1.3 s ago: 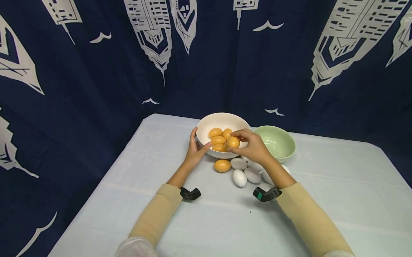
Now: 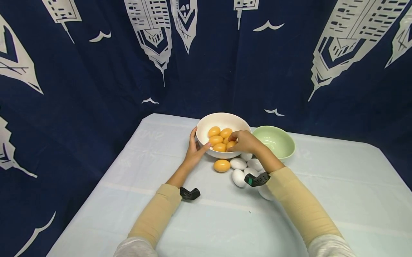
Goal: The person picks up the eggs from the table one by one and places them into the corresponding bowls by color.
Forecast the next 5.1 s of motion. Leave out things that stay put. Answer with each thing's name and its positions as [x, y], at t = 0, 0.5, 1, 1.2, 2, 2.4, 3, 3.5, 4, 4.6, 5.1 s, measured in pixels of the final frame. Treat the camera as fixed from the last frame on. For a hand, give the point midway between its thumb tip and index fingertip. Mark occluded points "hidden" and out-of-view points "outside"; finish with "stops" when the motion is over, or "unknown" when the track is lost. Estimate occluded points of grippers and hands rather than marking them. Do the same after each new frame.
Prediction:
right hand: [233, 146] [233, 147] [233, 147] [233, 147] [235, 141] [235, 144] [238, 153] [229, 162] [224, 165] [224, 167] [222, 172]

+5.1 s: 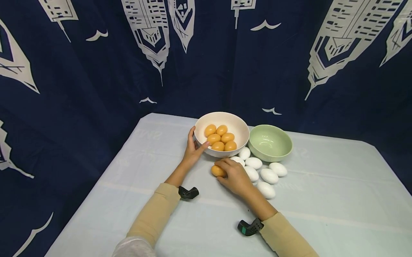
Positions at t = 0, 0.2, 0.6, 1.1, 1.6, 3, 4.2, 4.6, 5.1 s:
orange egg: [219, 171] [218, 171] [219, 171] [218, 166] [222, 158] [230, 132] [231, 139] [231, 141] [231, 143]
right hand: [221, 171] [220, 172] [220, 172] [219, 167] [223, 159] [232, 131] [236, 140] stops

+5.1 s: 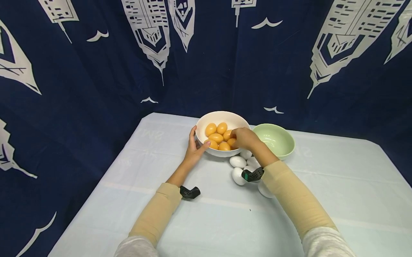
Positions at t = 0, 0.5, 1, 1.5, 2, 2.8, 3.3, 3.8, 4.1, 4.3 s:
left hand: [207, 133] [207, 133] [207, 134] [207, 134] [207, 134] [208, 134] [207, 134] [209, 134] [213, 133] [216, 136]
right hand: [237, 142] [239, 136] [246, 138] [258, 140] [277, 144] [299, 148] stops

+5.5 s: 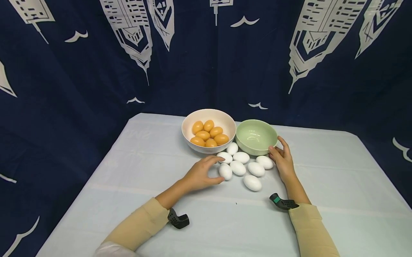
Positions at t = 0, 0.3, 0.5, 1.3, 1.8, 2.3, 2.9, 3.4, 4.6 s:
white egg: [225, 171] [226, 171] [225, 171] [226, 171] [233, 160] [245, 152] [252, 142] [257, 137] [258, 142]
left hand: [228, 169] [232, 169] [234, 170] [235, 171] [242, 161] [254, 152] [261, 141] [265, 136] [264, 143]

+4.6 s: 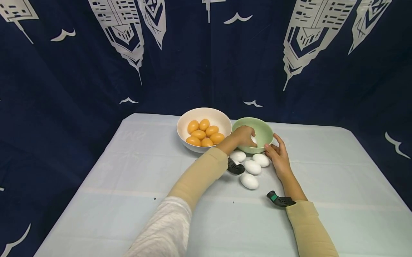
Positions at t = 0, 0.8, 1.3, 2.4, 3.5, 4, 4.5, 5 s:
left hand: [260, 141] [260, 140] [259, 140] [240, 156] [226, 163] [225, 161] [223, 161] [227, 160]

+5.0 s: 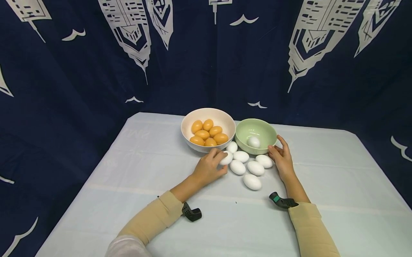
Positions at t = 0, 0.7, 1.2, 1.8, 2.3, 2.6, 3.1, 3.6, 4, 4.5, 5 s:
white egg: [226, 158] [241, 144] [250, 138] [253, 140] [255, 142] stops
left hand: [230, 160] [246, 145] [256, 139] [260, 139] [259, 141] [260, 142] [261, 142] [261, 140] [259, 142] [254, 148] [247, 159]

